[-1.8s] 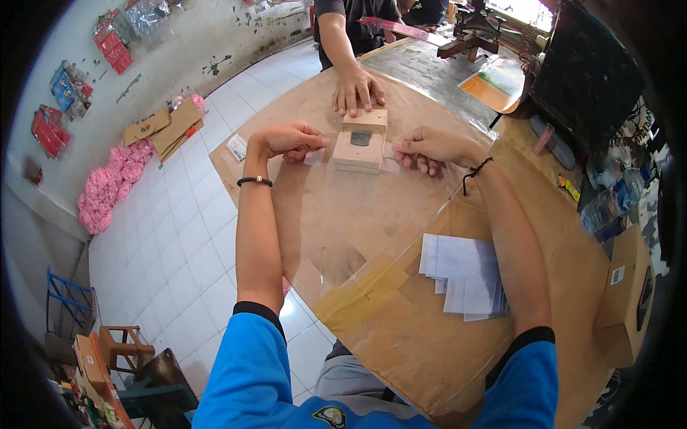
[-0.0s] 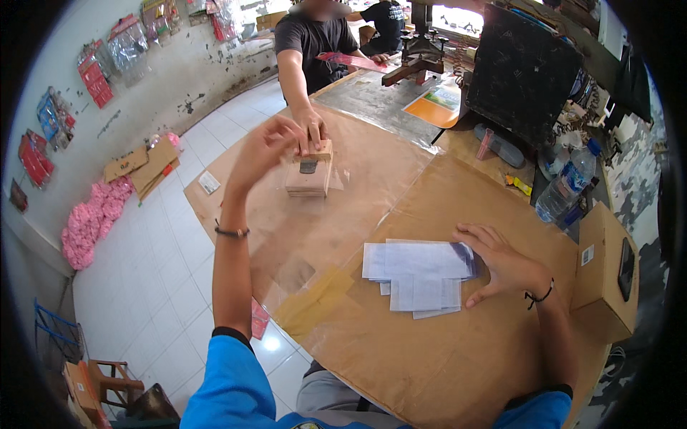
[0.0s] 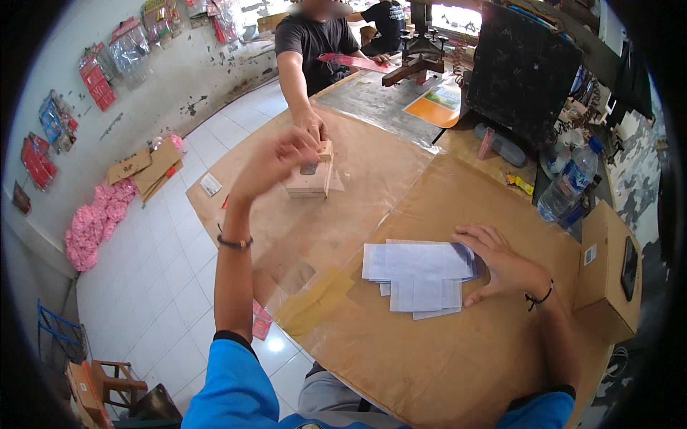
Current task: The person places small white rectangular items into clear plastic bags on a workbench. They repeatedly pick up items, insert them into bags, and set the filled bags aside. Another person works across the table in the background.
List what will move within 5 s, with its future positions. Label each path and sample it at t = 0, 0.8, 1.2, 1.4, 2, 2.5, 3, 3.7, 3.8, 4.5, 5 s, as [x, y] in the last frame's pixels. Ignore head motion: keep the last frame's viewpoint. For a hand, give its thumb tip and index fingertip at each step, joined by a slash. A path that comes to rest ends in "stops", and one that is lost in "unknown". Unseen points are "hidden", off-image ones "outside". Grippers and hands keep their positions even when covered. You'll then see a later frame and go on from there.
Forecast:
stack of T-shaped plastic sheets: [422, 275] [403, 281] [401, 279] [400, 280] [406, 284] [407, 291] [406, 296] [408, 297] [408, 297] [408, 294] [409, 299]
left hand: [311, 163]/[310, 153] [359, 296]/[360, 242] [360, 291]/[364, 250] [361, 292]/[364, 251] [365, 301]/[366, 254] [370, 310]/[367, 259] [368, 321]/[367, 271] [372, 318]/[372, 271] [371, 319]/[372, 270] [369, 317]/[369, 267] [371, 323]/[371, 274]
right hand: [463, 302]/[455, 240] [450, 297]/[445, 254] [447, 301]/[443, 260] [446, 301]/[442, 258] [449, 303]/[444, 257] [449, 307]/[443, 258] stops

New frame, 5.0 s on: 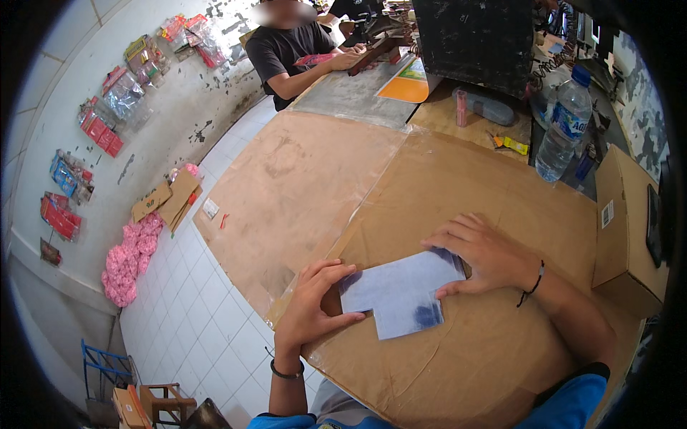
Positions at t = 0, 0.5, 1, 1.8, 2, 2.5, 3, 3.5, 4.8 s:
right hand: [438, 299]/[428, 247] [438, 296]/[430, 249] [437, 295]/[428, 248] [438, 295]/[429, 248] [437, 295]/[429, 249] [438, 294]/[429, 252] [438, 290]/[430, 257] [364, 298]/[358, 262] [358, 293]/[354, 270]

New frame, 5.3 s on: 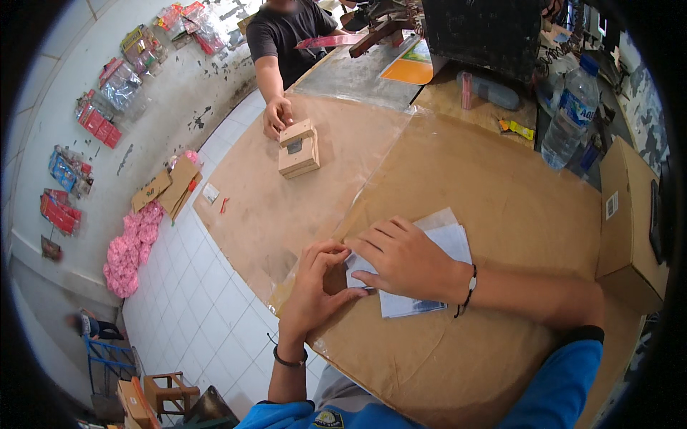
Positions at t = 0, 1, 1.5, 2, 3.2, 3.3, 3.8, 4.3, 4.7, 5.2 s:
stack of T-shaped plastic sheets: [411, 275] [408, 292] stops
left hand: [365, 294]/[347, 254] [338, 253]/[360, 236] [348, 264]/[363, 248] [347, 267]/[359, 246] [351, 272]/[359, 246] stops
right hand: [359, 275]/[359, 251] [367, 249]/[347, 239] [361, 264]/[345, 251] [365, 264]/[341, 259] [362, 269]/[353, 256] [362, 269]/[353, 255] [362, 272]/[350, 256] [362, 271]/[352, 257] [361, 272]/[351, 257] [363, 269]/[347, 256]

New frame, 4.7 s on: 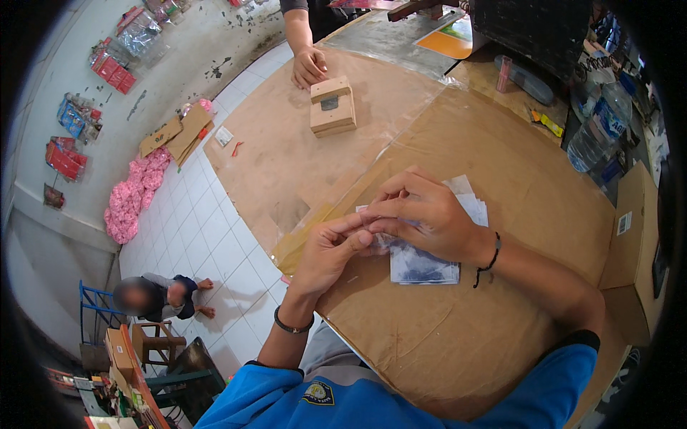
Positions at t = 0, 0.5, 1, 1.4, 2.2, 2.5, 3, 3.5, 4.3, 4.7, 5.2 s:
left hand: [368, 234]/[379, 206] [368, 233]/[379, 207] [368, 233]/[381, 209] [368, 233]/[382, 209] [366, 230]/[377, 208] [348, 223]/[373, 209] [345, 215]/[366, 207] [348, 215]/[370, 208] [292, 290]/[292, 281] [352, 314]/[353, 300] [335, 332]/[344, 331]
right hand: [379, 231]/[371, 213] [380, 228]/[367, 211] [381, 228]/[376, 216] [387, 225]/[376, 219] [380, 229]/[377, 218] [377, 232]/[373, 221] [380, 236]/[372, 219] [378, 237]/[371, 219] [380, 236]/[378, 228] [388, 234]/[382, 226] [377, 233]/[377, 224]

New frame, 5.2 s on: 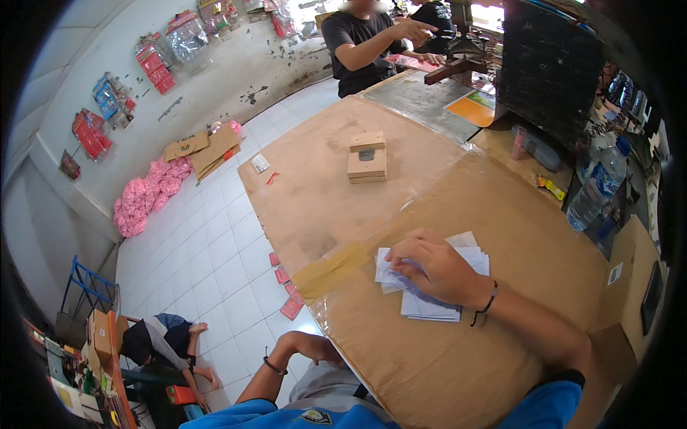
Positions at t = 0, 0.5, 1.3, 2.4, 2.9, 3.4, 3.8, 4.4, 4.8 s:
clear plastic sheet: [423, 265] [427, 266] [405, 255] [393, 226] [398, 224] [395, 227] [404, 217] [382, 170] [382, 178]
left hand: [336, 361]/[344, 363] [392, 277]/[402, 260] [381, 247]/[390, 246] [357, 209]/[359, 213] [378, 229]/[374, 214] [360, 211]/[353, 194] [361, 210]/[351, 188] [330, 171]/[340, 163] [352, 168]/[345, 161]
right hand: [398, 271]/[399, 263] [397, 271]/[399, 264] [394, 247]/[399, 213] [411, 237]/[417, 215] [423, 221]/[425, 216] [425, 216]/[426, 212] [423, 205]/[426, 193] [387, 167]/[390, 150] [399, 169]/[401, 159]

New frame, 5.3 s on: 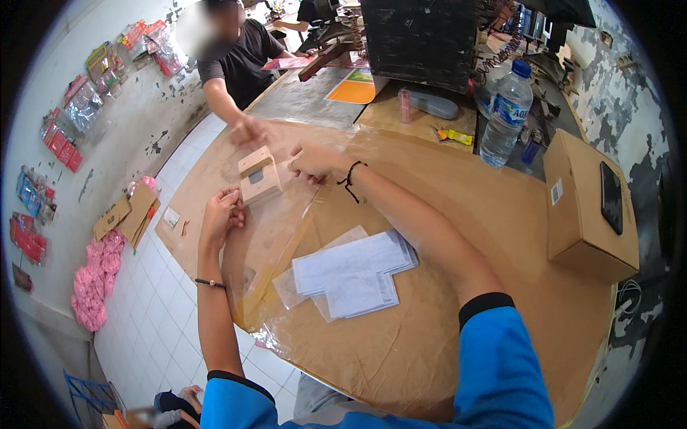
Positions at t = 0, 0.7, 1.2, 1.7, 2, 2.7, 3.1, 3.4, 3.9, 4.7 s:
left hand: [237, 190]/[240, 191] [237, 185]/[239, 183] [239, 195]/[241, 191] [235, 184]/[235, 183] [234, 183]/[234, 182] [229, 182]/[231, 182] [217, 181]/[222, 183] [207, 183]/[213, 184] stops
right hand: [289, 169]/[294, 157] [294, 168]/[292, 163] [290, 167]/[295, 173] [294, 161]/[299, 170] [295, 161]/[298, 169] [296, 152]/[299, 157] [531, 1]/outside [520, 69]/[519, 56] [518, 77]/[523, 74] [524, 62]/[520, 53]

